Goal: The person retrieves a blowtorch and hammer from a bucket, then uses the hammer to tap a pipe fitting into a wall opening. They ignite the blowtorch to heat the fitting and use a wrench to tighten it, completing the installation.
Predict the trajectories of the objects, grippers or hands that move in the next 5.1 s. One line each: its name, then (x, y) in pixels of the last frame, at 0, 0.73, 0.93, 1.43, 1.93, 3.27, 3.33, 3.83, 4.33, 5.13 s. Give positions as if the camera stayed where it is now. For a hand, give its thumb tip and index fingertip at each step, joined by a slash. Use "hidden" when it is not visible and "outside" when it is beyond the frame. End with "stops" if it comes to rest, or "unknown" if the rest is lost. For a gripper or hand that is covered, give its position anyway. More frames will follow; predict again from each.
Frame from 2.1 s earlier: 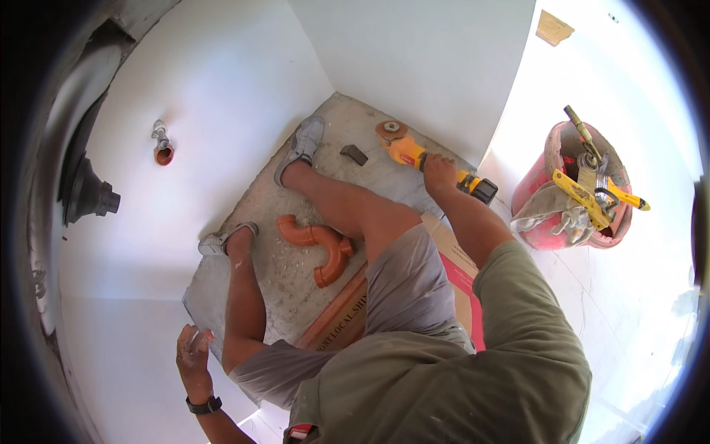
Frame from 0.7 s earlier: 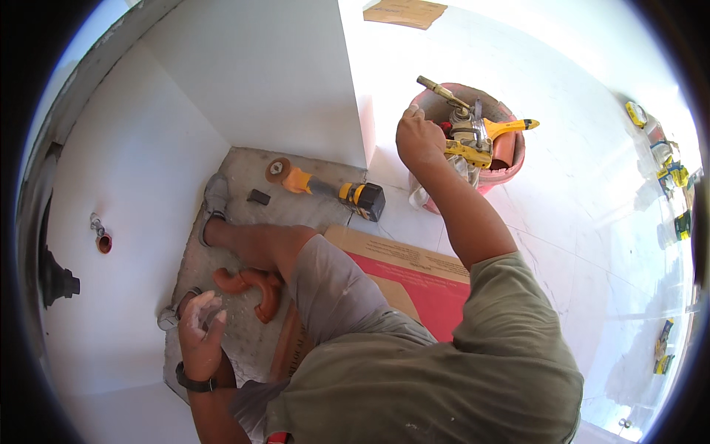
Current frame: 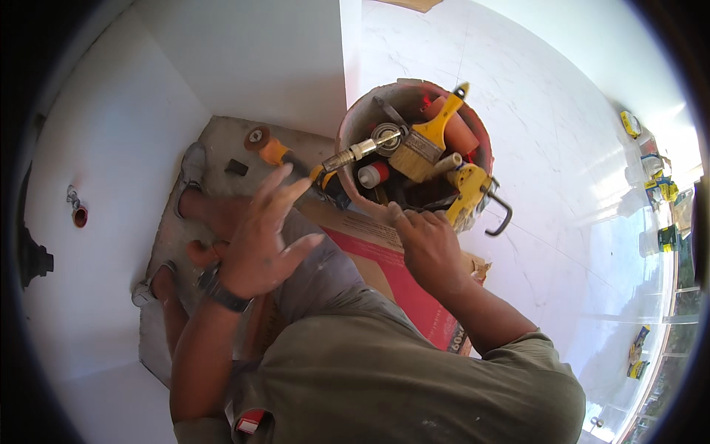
red plastic bucket: (414, 153) (418, 174) (422, 177) (426, 182) (427, 182) (424, 174) stops
yellow paintbrush: (430, 133) (428, 185) (428, 181) (425, 183) (431, 187) hidden hidden hidden hidden hidden
small orange tin can: hidden (430, 159) (428, 152) (419, 150) (418, 148) (424, 164) (425, 164) (427, 152) (524, 168) hidden
wooden-handled hammer: (442, 168) (441, 215) (438, 214) (438, 213) (438, 212) (434, 219) (435, 219) (437, 218) (436, 217) (427, 215)
yellow caulking gun: (472, 191) (478, 220) (477, 223) (481, 213) (479, 226) (482, 217) (483, 218) (485, 210) (480, 210) (460, 201)
short orange pipe piece: (453, 125) (458, 142) (459, 142) (456, 139) (455, 136) hidden hidden hidden (456, 154) (453, 153)
blue and white sealant tube: (374, 174) hidden hidden hidden hidden (374, 191) (375, 191) (380, 187) stops
blowtorch with brass nozzle: (384, 139) (390, 160) (390, 160) (393, 164) (393, 163) (391, 159) (392, 158) (386, 149) stops
left hand: (312, 238)/(302, 182) (362, 206)/(312, 170) (346, 166)/(327, 138) (355, 177)/(341, 145) (353, 176)/(340, 143) (349, 167)/(342, 141) stops
right hand: (411, 235)/(396, 205) (408, 268)/(403, 248) (404, 261)/(404, 256) (432, 228)/(429, 227) (469, 186)/(471, 161) (434, 162)/(419, 143) (433, 161)/(419, 139) (447, 174)/(437, 126) (521, 182)/(537, 157) (451, 233)/(449, 222)

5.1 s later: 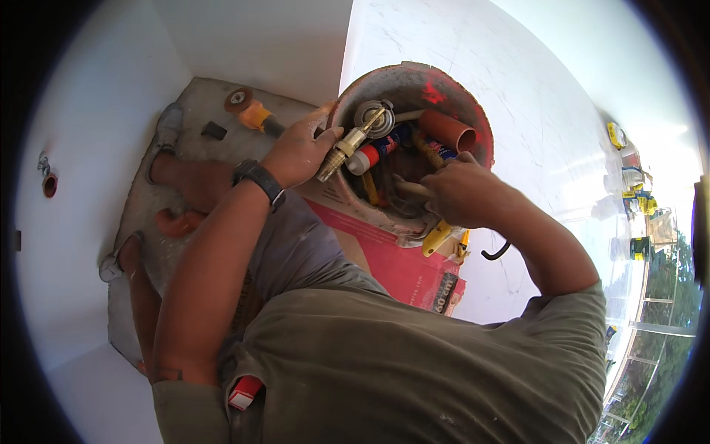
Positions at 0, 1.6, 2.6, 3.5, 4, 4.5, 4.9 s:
wooden-handled hammer: (415, 189) (545, 134) (515, 180) (504, 198) (490, 220) stops
yellow caulking gun: (449, 178) (470, 188) (465, 183) (499, 190) (567, 231) (484, 289) (484, 291)
short orange pipe piece: (447, 130) (406, 143) (407, 144) (402, 143) (422, 161) hidden hidden
blowtorch with brass nozzle: (374, 118) (366, 118) (368, 118) (368, 118) (360, 121) stops
left hand: (341, 127)/(337, 105) (335, 132)/(329, 119) (330, 130)/(322, 109) (337, 132)/(328, 109) stops
right hand: (439, 208)/(436, 198) (643, 140)/(634, 141) (554, 194)/(551, 199) (479, 186)/(473, 146) (558, 215)/(579, 193) (504, 256)/(520, 254) (407, 191)/(401, 164)

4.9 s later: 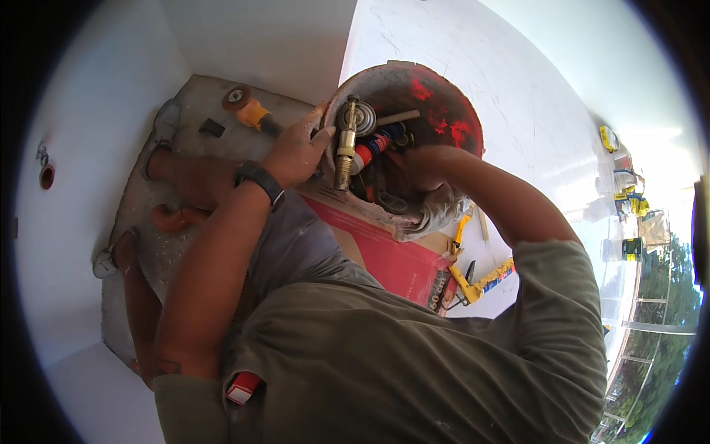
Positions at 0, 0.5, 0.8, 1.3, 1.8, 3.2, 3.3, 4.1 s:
long red plastic tool: hidden hidden hidden (398, 190) (408, 179) (424, 272) stops
left hand: (331, 129)/(325, 110) (330, 132)/(327, 111) (330, 132)/(324, 110) (330, 131)/(327, 106) (326, 137)/(322, 110) (326, 141)/(320, 113) (328, 140)/(321, 113) (331, 149)/(320, 118)
right hand: (401, 187)/(395, 162) (452, 146)/(445, 138) (403, 173)/(404, 165) (406, 187)/(397, 177) (429, 192)/(403, 180) (485, 142)/(484, 144) (460, 138)/(460, 137) (386, 167)/(391, 167)

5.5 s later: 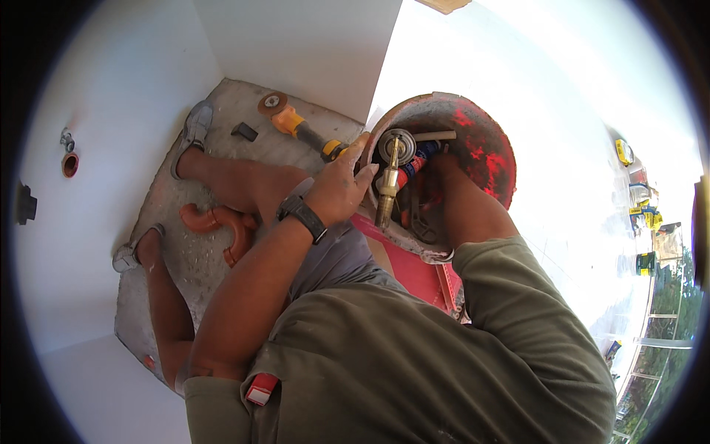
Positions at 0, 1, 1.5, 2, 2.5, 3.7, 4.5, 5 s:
red plastic bucket: (438, 175) (441, 178) (440, 173) (441, 171) (443, 168) (448, 152) (482, 166) (248, 228)
short orange pipe piece: hidden (431, 194) (438, 199) (447, 197) (450, 197) hidden (534, 177) (317, 190)
yellow and black tape measure: hidden hidden (503, 121) (483, 212) (466, 263) (467, 257) stops
blue and white sealant tube: (413, 164) (418, 168) (417, 167) (421, 167) (423, 167) (430, 160) (484, 164) (231, 223)
blowtorch with brass nozzle: (396, 148) (399, 145) (401, 144) (399, 143) (402, 141) (420, 115) (426, 177) (201, 315)
left hand: (375, 166)/(364, 136) (369, 162)/(362, 137) (374, 156)/(369, 128) (367, 156)/(365, 131) (374, 151)/(368, 130) (341, 168)/(327, 143) (285, 262)/(265, 220) (178, 326)/(150, 287)
right hand: (425, 167)/(429, 166) (437, 159)/(439, 157) (504, 129)/(508, 122) (475, 226)/(482, 230) (463, 267)/(465, 258) (506, 163)/(503, 159) (545, 84)/(525, 71) (287, 14)/outside

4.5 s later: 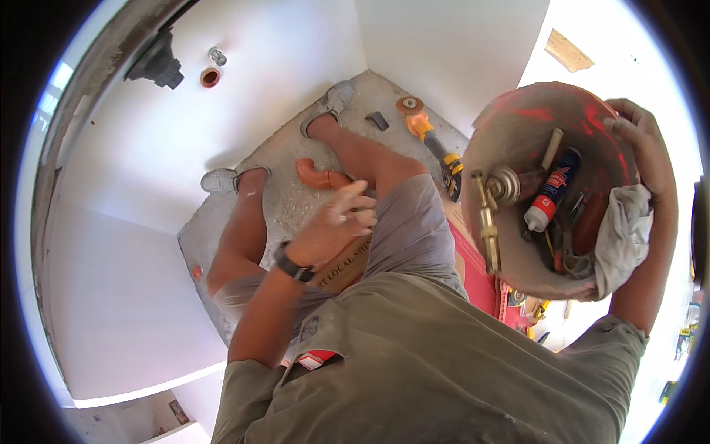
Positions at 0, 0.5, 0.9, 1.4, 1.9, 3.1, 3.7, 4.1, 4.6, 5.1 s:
red plastic bucket: (550, 191) (356, 143) (300, 171) (306, 177) (309, 183) (317, 186) (318, 184) (311, 178) (327, 148) (332, 124)
short orange pipe piece: (593, 213) (406, 140) (318, 173) (314, 156) hidden hidden hidden hidden hidden hidden
orange and black screwdriver: hidden hidden hidden hidden hidden hidden hidden hidden (480, 70) (516, 195)
blue and white sealant tube: (552, 190) (339, 140) (279, 175) (282, 164) (295, 160) (315, 152) (318, 150) (320, 147) (342, 135) (388, 117)
blowtorch with brass nozzle: (500, 188) (284, 195) (249, 199) (252, 197) (253, 200) (270, 211) (270, 202) (272, 208) (267, 190) (290, 152)
left hand: (363, 212)/(359, 181) (257, 202)/(249, 173) (229, 199)/(221, 179) (230, 197)/(221, 174) (233, 200)/(222, 173) (232, 198)/(226, 177) (237, 193)/(228, 172) (231, 180)/(225, 176) (238, 123)/(226, 129) (217, 81)/(223, 80)
right hand: (609, 121)/(599, 112) (406, 24)/(379, 2) (338, 94)/(327, 78) (329, 200)/(325, 181) (313, 185)/(314, 175) (319, 235)/(313, 233) (301, 232)/(298, 230) (322, 219)/(311, 220) (545, 81)/(529, 61) (479, 123)/(478, 115)

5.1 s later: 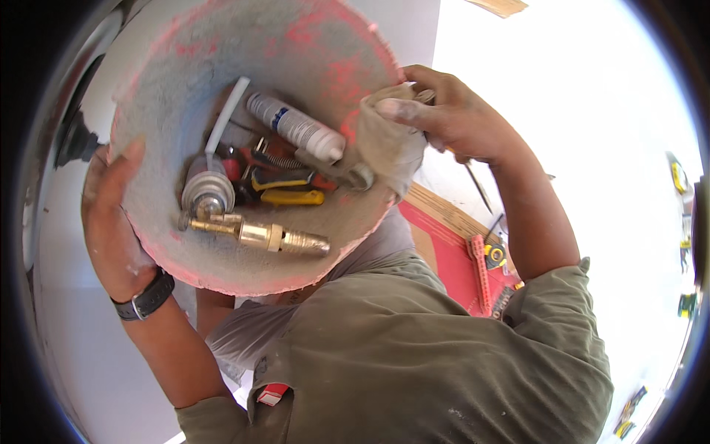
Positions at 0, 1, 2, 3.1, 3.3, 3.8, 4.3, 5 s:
red plastic bucket: (257, 144) (498, 99) (479, 103) (479, 103) (479, 103) (479, 103) hidden hidden
wooden-handled hammer: (585, 170) (585, 170) hidden (551, 199) (574, 181) (303, 69) (212, 156) (192, 162)
orange and black screwdriver: (464, 164) hidden (282, 167) (175, 198) (148, 187) (121, 174) stops
blue and white sealant tube: (295, 125) (498, 112) hidden hidden hidden hidden hidden hidden
blowtorch with brass nozzle: (209, 193) (498, 132) hidden hidden hidden hidden hidden hidden
left hand: (126, 148)/(136, 141) (291, 185)/(285, 149) (296, 178)/(293, 162) (183, 200)/(178, 188) (156, 183)/(149, 173) (125, 171)/(118, 168) (130, 171)/(127, 160) (132, 172)/(129, 160)
right hand: (400, 100)/(403, 90) (537, 77)/(545, 76) (430, 146)/(418, 130) (557, 227)/(557, 235) (561, 207)/(556, 214) (347, 133)/(354, 135) (235, 205)/(236, 199) (242, 204)/(254, 206)

